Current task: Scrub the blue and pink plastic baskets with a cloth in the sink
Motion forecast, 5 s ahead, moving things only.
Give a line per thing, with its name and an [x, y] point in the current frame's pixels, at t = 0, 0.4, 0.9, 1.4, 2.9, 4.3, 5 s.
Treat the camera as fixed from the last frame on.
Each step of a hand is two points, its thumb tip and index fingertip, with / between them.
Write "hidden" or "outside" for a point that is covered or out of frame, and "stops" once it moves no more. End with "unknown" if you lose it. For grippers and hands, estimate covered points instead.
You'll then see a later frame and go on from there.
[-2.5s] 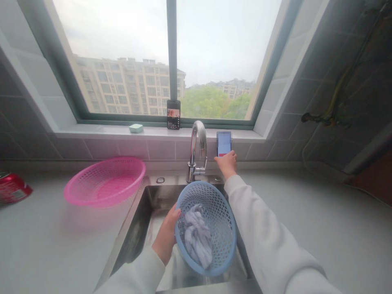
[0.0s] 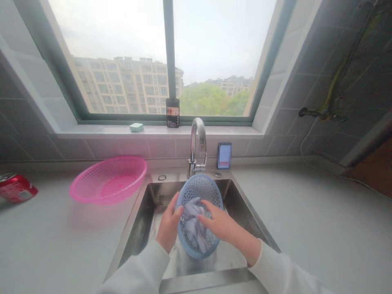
blue plastic basket: [200, 216] [206, 223] [200, 211] [207, 215] [212, 224] [215, 227] [216, 228]
pale lavender cloth: [196, 223] [196, 236] [192, 216] [208, 206] [204, 217] [207, 219] [203, 229]
left hand: [184, 204]/[182, 192] [193, 212]/[188, 196] [183, 205]/[178, 190] [189, 210]/[186, 191] [198, 219]/[194, 197] [200, 222]/[197, 199] [201, 223]/[199, 199]
right hand: [199, 215]/[200, 201] [188, 229]/[185, 212] [188, 231]/[188, 203] [209, 206]/[209, 194] [201, 211]/[200, 199] [204, 212]/[201, 203] [201, 224]/[196, 212]

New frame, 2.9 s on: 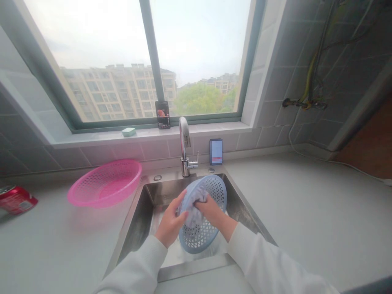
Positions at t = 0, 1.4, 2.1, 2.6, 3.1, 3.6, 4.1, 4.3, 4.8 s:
pale lavender cloth: [195, 209] [198, 210] [195, 219] [193, 223] [196, 218] [200, 208] [196, 217] [195, 220] [195, 220]
right hand: [192, 203]/[191, 192] [195, 204]/[192, 196] [192, 214]/[188, 205] [190, 217]/[187, 208] [192, 212]/[189, 204] [197, 199]/[195, 195] unknown

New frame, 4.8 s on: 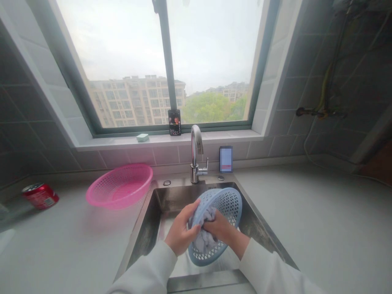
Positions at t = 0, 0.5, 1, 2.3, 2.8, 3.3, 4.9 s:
pale lavender cloth: [206, 229] [209, 219] [212, 214] [213, 216] [213, 216] [212, 218] [209, 222]
right hand: [201, 224]/[198, 213] [207, 210]/[204, 203] [210, 205]/[207, 200] [211, 206]/[208, 207] [209, 204]/[206, 203] [211, 206]/[207, 203] [204, 212]/[201, 207]

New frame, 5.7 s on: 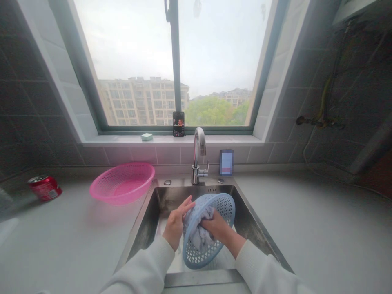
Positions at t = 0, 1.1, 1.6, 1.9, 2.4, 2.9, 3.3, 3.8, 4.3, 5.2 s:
blue plastic basket: [209, 230] [207, 230] [206, 231] [205, 231] [209, 222] [219, 219] [219, 222] [216, 222] stops
pale lavender cloth: [202, 229] [202, 228] [202, 228] [203, 227] [208, 217] [214, 213] [212, 214] [216, 209] [214, 212] [212, 214]
left hand: [184, 205]/[194, 202] [190, 206]/[186, 213] [189, 205]/[186, 212] [185, 203]/[182, 210] [189, 212]/[183, 197] [201, 240]/[200, 212] [201, 234]/[198, 213] [202, 232]/[196, 210] stops
right hand: [201, 222]/[196, 214] [200, 220]/[196, 211] [200, 220]/[196, 212] [202, 216]/[199, 206] [208, 206]/[206, 200] [214, 203]/[211, 204] [210, 205]/[207, 201] [215, 200]/[213, 198] [210, 204]/[208, 203] [208, 205]/[205, 201]

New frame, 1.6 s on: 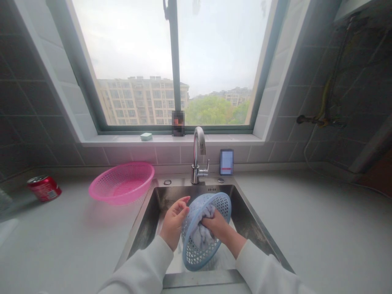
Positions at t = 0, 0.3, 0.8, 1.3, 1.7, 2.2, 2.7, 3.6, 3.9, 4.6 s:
blue plastic basket: [206, 231] [205, 231] [209, 222] [219, 219] [219, 222] [216, 222] [215, 221] stops
pale lavender cloth: [202, 228] [203, 227] [208, 217] [214, 213] [212, 214] [216, 209] [214, 212] [212, 214] [206, 229] [207, 234]
left hand: [189, 206]/[186, 212] [185, 203]/[182, 210] [188, 212]/[183, 197] [201, 240]/[200, 212] [201, 234]/[198, 212] [202, 232]/[196, 210] [201, 232]/[197, 208] [203, 231]/[196, 210] [199, 225]/[193, 207] [200, 228]/[195, 206]
right hand: [200, 220]/[196, 212] [202, 216]/[199, 206] [208, 206]/[206, 200] [214, 203]/[211, 204] [210, 205]/[207, 201] [215, 200]/[213, 198] [210, 204]/[208, 203] [208, 205]/[205, 201] [201, 224]/[195, 210] [203, 230]/[192, 216]

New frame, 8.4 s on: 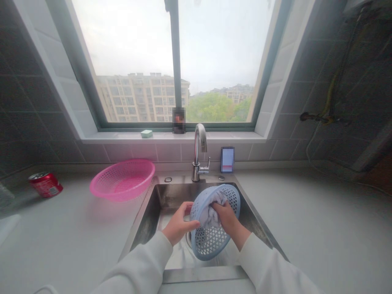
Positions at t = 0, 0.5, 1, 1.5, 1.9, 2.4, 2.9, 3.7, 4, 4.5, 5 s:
pale lavender cloth: [211, 212] [206, 220] [205, 225] [211, 215] [207, 226] [209, 214] [212, 210] [205, 219] [203, 223] [203, 225] [206, 219]
left hand: [201, 223]/[196, 207] [201, 222]/[196, 207] [200, 221]/[195, 206] [200, 221]/[196, 206] [200, 222]/[196, 206] [196, 220]/[192, 197] [200, 224]/[196, 202] stops
right hand: [209, 203]/[209, 198] [203, 213]/[202, 204] [203, 219]/[199, 208] [206, 208]/[204, 205] [204, 211]/[200, 207] [208, 203]/[206, 199] [212, 200]/[210, 196] [203, 211]/[202, 201] [201, 218]/[200, 208] [200, 220]/[197, 206] [204, 214]/[201, 202]

